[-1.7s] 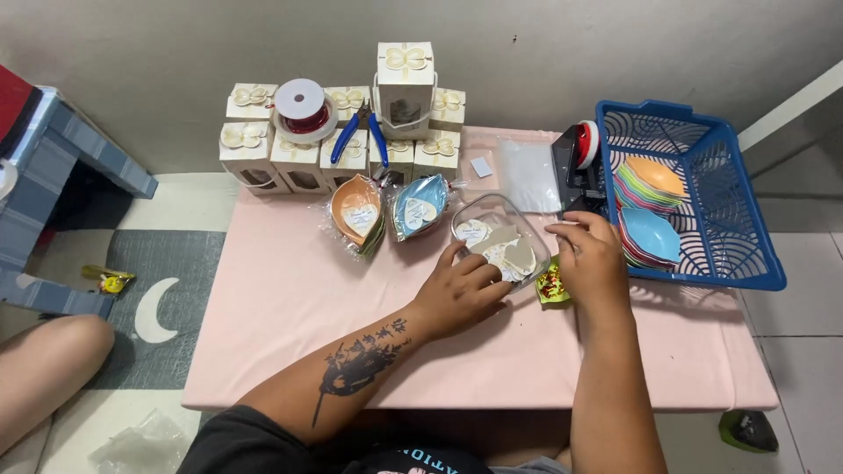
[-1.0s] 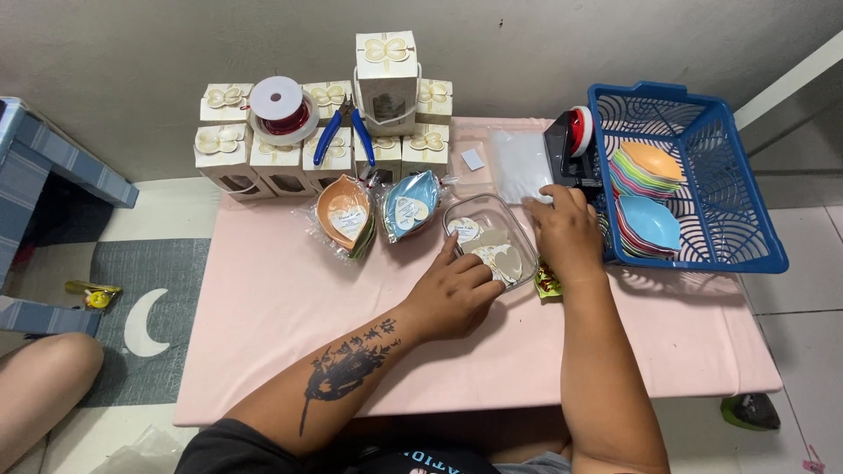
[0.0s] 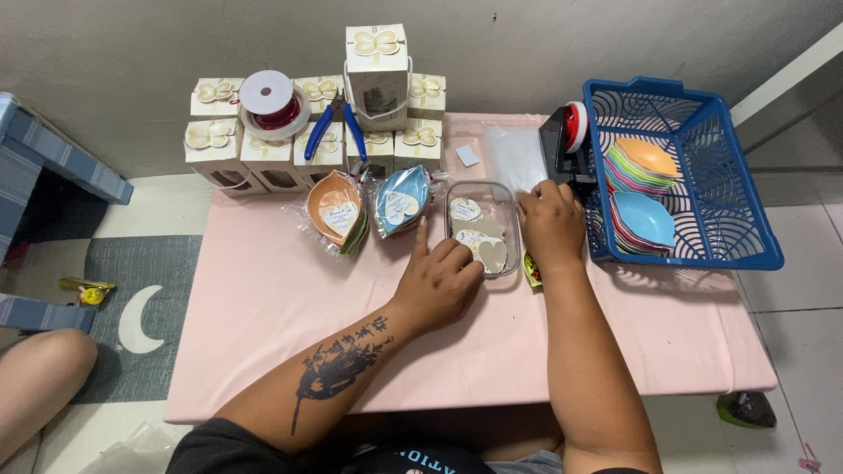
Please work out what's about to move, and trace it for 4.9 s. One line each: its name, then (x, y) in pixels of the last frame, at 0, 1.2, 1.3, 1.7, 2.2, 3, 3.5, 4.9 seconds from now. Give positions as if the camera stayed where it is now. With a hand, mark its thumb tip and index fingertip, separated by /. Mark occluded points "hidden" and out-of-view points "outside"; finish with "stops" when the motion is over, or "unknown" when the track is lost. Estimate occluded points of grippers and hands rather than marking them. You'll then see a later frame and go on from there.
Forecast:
clear plastic bag: (518, 165) (567, 195) (571, 201) (551, 233) (547, 243) (540, 247) (522, 246) (464, 227)
left hand: (477, 278)/(469, 278) (484, 282)/(495, 268) (487, 287)/(494, 265) (478, 267)/(475, 240) (477, 272)/(472, 238) (479, 278)/(482, 274) (488, 297)/(492, 286) (477, 258)/(474, 255)
right hand: (517, 206)/(519, 202) (588, 199)/(577, 198) (597, 200)/(590, 200) (559, 218)/(554, 220) (561, 216)/(556, 217) (551, 224)/(546, 226) (539, 228)/(537, 228) (511, 239)/(513, 208)

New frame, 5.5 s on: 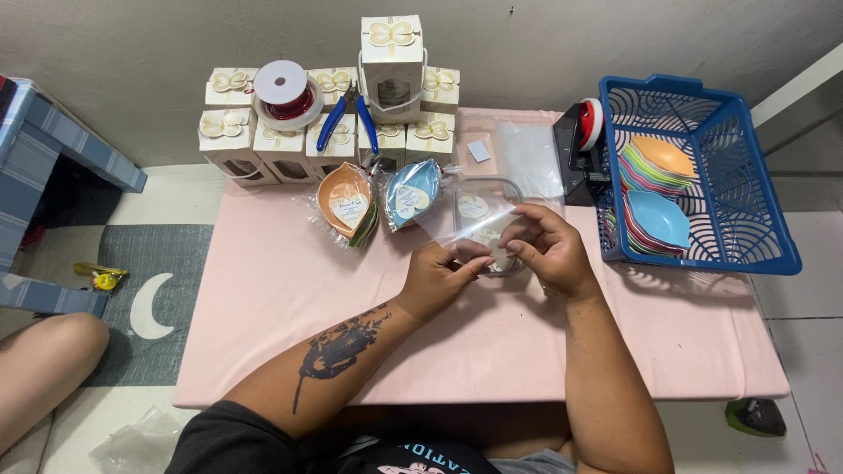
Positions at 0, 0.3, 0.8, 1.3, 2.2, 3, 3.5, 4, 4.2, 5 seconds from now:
clear plastic bag: (474, 226) (493, 256) (497, 256) (495, 253) (490, 250) (487, 232) (462, 247) (480, 266) (476, 266) (471, 262)
left hand: (488, 259)/(489, 250) (506, 283)/(506, 260) (483, 245)/(486, 234) (473, 235)/(476, 233) (469, 231)/(472, 231) (467, 235)/(462, 201) (450, 229)/(475, 200) (474, 265)/(493, 212) (490, 277)/(501, 222) (493, 277)/(490, 213)
right hand: (507, 245)/(512, 208) (503, 245)/(502, 240) (527, 227)/(516, 234) (521, 224)/(551, 216) (528, 221)/(525, 222) (544, 232)/(511, 203) (465, 290)/(455, 254) (448, 316)/(458, 270) (448, 321)/(455, 276) (446, 325)/(452, 270)

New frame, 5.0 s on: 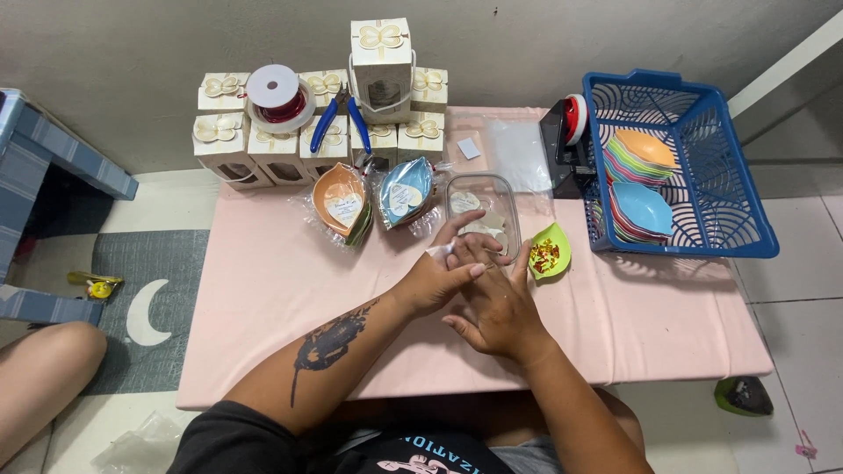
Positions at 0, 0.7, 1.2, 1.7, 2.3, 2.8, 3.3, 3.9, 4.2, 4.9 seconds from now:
clear plastic bag: (464, 257) (441, 229) (440, 230) (436, 229) (437, 231) (447, 238) (462, 240) (487, 231) (487, 233) (483, 241)
blue leaf-shaped dish: (643, 208) (643, 205) (643, 205) (658, 195) (510, 275) (479, 248) (461, 241) (490, 229) (491, 231) (484, 239)
left hand: (485, 270)/(480, 209) (467, 245)/(460, 200) (464, 242)/(458, 198) (459, 237)/(455, 194) (446, 229)/(444, 191) (476, 245)/(456, 192) (480, 252)/(459, 196) (465, 235)/(465, 205) (465, 232)/(468, 202) (461, 227)/(472, 203)
right hand: (441, 318)/(446, 265) (646, 238)/(646, 224) (650, 231)/(648, 224) (662, 224)/(662, 219) (528, 303)/(524, 302) (501, 270)/(493, 265) (496, 253)/(493, 245) (528, 213)/(531, 210) (522, 220)/(525, 214) (514, 227)/(515, 221)

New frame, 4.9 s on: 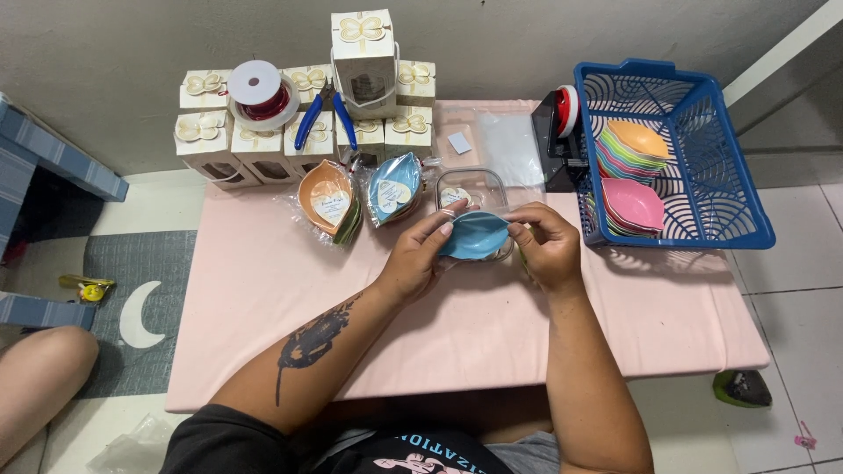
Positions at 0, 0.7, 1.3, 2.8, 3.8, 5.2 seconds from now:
blue leaf-shaped dish: (474, 236) (473, 241) (482, 235) (477, 234) (474, 245) (452, 233)
left hand: (452, 223)/(463, 199) (442, 217)/(453, 201) (441, 216)/(449, 200) (455, 229)/(458, 211) (459, 230)/(465, 212) (421, 223)/(436, 205)
right hand: (506, 222)/(507, 216) (516, 221)/(505, 224) (521, 217)/(512, 197) (517, 219)/(511, 202) (520, 221)/(507, 218) (494, 244)/(498, 228)

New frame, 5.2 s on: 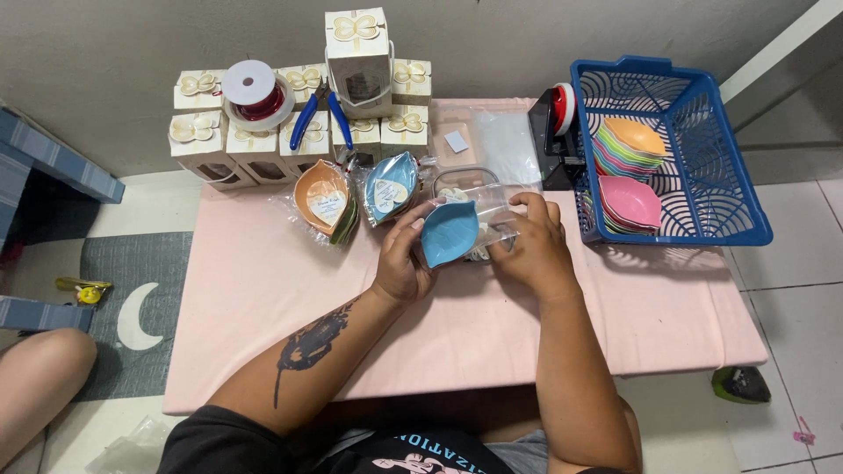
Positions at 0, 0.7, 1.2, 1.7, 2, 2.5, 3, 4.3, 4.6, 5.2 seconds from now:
clear plastic bag: (466, 226) (467, 227) (467, 225) (470, 227) (471, 227) (472, 228) (474, 232) (478, 241) (479, 244) (486, 249)
blue leaf-shaped dish: (449, 232) (450, 233) (450, 230) (455, 230) (459, 230) (460, 231) (464, 234) (472, 243) (469, 245) (485, 250)
white heart-shaped tag: hidden hidden (526, 203) (527, 205) (531, 205) (521, 212) (510, 222) (469, 239) (466, 241) (482, 247)
left hand: (418, 222)/(433, 204) (421, 223)/(435, 201) (420, 222)/(434, 198) (430, 224)/(442, 199) (433, 222)/(443, 198) (434, 218)/(440, 191) (440, 223)/(448, 196) (453, 232)/(460, 204) (450, 237)/(458, 210) (454, 248)/(451, 210)
right hand: (491, 243)/(495, 227) (496, 230)/(499, 224) (546, 199)/(545, 196) (541, 202)/(555, 193) (549, 199)/(556, 196) (536, 202)/(546, 200) (524, 213)/(536, 206) (518, 221)/(509, 214) (514, 224)/(502, 217) (526, 221)/(516, 220)

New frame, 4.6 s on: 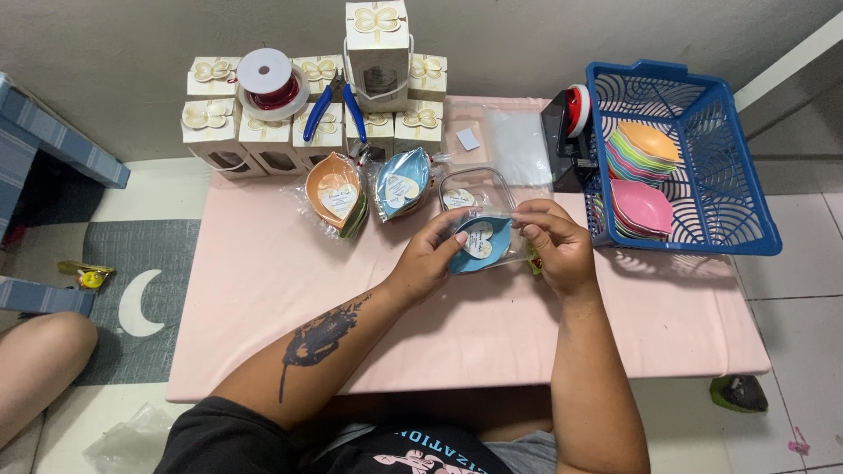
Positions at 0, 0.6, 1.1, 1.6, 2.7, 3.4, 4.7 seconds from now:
clear plastic bag: (490, 242) (498, 248) (491, 262) (471, 262) (507, 206) (505, 209) (495, 209)
blue leaf-shaped dish: (479, 244) (497, 249) (484, 265) (471, 260) (503, 207) (500, 210) (479, 218)
white heart-shaped tag: (477, 240) (494, 245) (483, 266) (468, 262) hidden hidden hidden
left hand: (461, 234)/(469, 208) (466, 246)/(465, 207) (490, 291)/(482, 232) (485, 280)/(466, 235) (493, 220)/(505, 177) (484, 229)/(507, 175) (502, 201)/(503, 202)
right hand: (527, 224)/(514, 216) (539, 221)/(529, 220) (511, 238)/(502, 238) (553, 226)/(533, 222) (522, 201)/(518, 198) (523, 191)/(521, 190) (528, 216)/(538, 198)

